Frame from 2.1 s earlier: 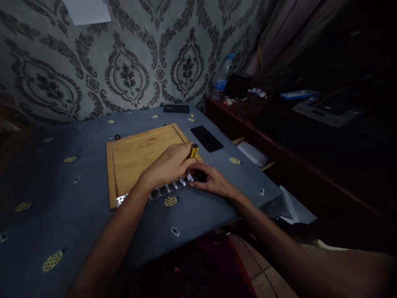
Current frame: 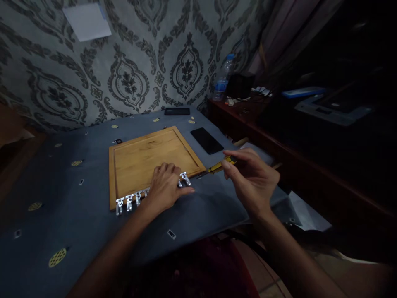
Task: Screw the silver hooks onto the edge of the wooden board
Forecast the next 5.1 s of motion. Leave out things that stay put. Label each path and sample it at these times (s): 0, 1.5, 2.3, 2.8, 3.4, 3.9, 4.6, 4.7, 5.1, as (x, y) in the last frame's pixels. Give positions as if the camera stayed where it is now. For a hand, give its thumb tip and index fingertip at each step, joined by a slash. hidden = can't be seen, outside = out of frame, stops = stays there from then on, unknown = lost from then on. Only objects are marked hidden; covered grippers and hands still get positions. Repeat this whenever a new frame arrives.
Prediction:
yellow and black screwdriver: (216, 167) (198, 164) (189, 161) (187, 158) (183, 166) (181, 166) (180, 170) (185, 166) (186, 168)
left hand: (194, 190)/(181, 177) (192, 185)/(182, 178) (191, 184)/(182, 177) (191, 184)/(181, 179) (191, 181)/(181, 179) (190, 184)/(182, 177) (188, 181)/(181, 179) (190, 182)/(181, 179) (189, 185)/(181, 179)
right hand: (221, 160)/(222, 152) (201, 158)/(201, 151) (185, 151)/(190, 156) (186, 133)/(199, 157) (184, 136)/(191, 163) (174, 150)/(185, 168) (184, 143)/(190, 167) (191, 136)/(196, 163) (192, 137)/(198, 163)

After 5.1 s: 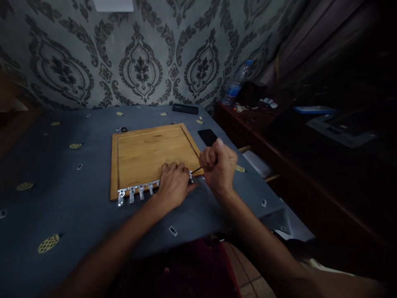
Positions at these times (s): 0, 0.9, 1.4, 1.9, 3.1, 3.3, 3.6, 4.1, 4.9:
yellow and black screwdriver: (204, 166) (205, 165) (199, 161) (198, 161) (201, 163) (208, 163) (205, 165) (201, 166) (199, 163)
right hand: (218, 135)/(216, 164) (200, 149)/(198, 168) (201, 136)/(205, 163) (196, 146)/(187, 158) (212, 135)/(210, 164) (224, 132)/(220, 163) (215, 137)/(214, 166) (210, 139)/(211, 165) (196, 141)/(205, 164)

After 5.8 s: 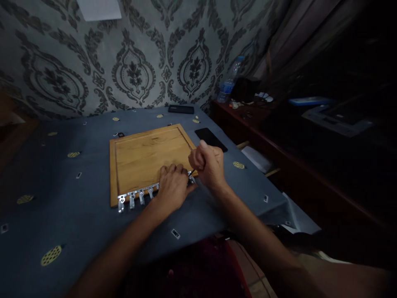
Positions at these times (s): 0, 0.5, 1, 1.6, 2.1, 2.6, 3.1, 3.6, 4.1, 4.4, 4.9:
yellow and black screwdriver: (198, 166) (204, 163) (199, 166) (195, 166) (193, 164) (196, 168) (198, 167) (198, 167) (198, 166) (206, 159) (211, 167)
right hand: (201, 139)/(205, 166) (216, 134)/(217, 164) (207, 139)/(210, 167) (196, 145)/(204, 169) (188, 146)/(202, 165) (204, 140)/(201, 166) (212, 142)/(205, 166) (198, 148)/(206, 170) (196, 143)/(204, 167) (212, 136)/(216, 165) (219, 139)/(220, 167)

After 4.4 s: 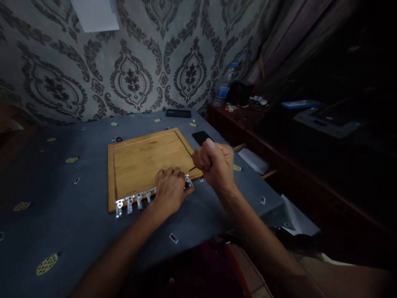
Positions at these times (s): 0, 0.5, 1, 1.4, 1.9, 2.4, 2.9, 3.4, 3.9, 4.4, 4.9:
yellow and black screwdriver: (201, 163) (207, 170) (212, 170) (209, 172) (213, 172) (213, 172) (209, 166) (200, 166) (195, 167) stops
left hand: (193, 187)/(183, 181) (194, 188)/(184, 181) (191, 186)/(182, 181) (177, 187)/(171, 179) (194, 190)/(181, 181) (192, 189)/(181, 181) stops
right hand: (204, 141)/(210, 168) (212, 143)/(216, 170) (219, 142)/(221, 169) (216, 146)/(217, 171) (217, 146)/(217, 171) (219, 147)/(218, 171) (215, 143)/(215, 169) (203, 144)/(206, 166) (197, 142)/(198, 165) (201, 140)/(200, 164) (199, 145)/(188, 155)

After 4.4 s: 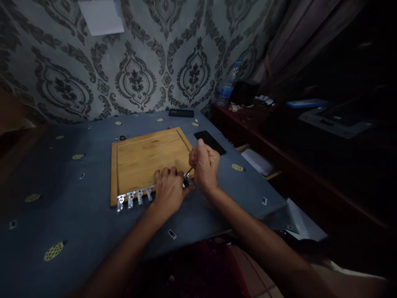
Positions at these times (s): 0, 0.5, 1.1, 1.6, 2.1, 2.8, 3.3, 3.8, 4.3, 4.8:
right hand: (199, 138)/(198, 162) (197, 142)/(187, 153) (193, 160)/(187, 165) (182, 153)/(186, 163) (185, 140)/(179, 151) (192, 138)/(186, 149) (196, 140)/(190, 150) (193, 142)/(187, 151) (196, 139)/(186, 150) (192, 147)/(187, 159)

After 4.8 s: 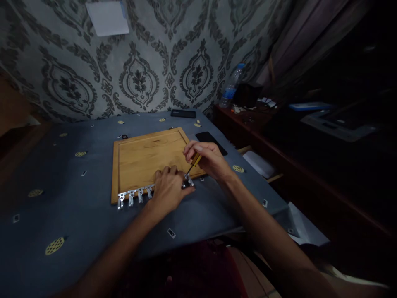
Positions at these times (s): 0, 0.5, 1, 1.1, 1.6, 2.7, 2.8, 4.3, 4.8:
right hand: (194, 146)/(189, 159) (199, 141)/(193, 157) (197, 145)/(190, 162) (196, 145)/(190, 160) (194, 142)/(197, 160) (191, 153)/(188, 156) (190, 154)/(188, 156) (190, 161)/(187, 158) (184, 158)/(193, 159)

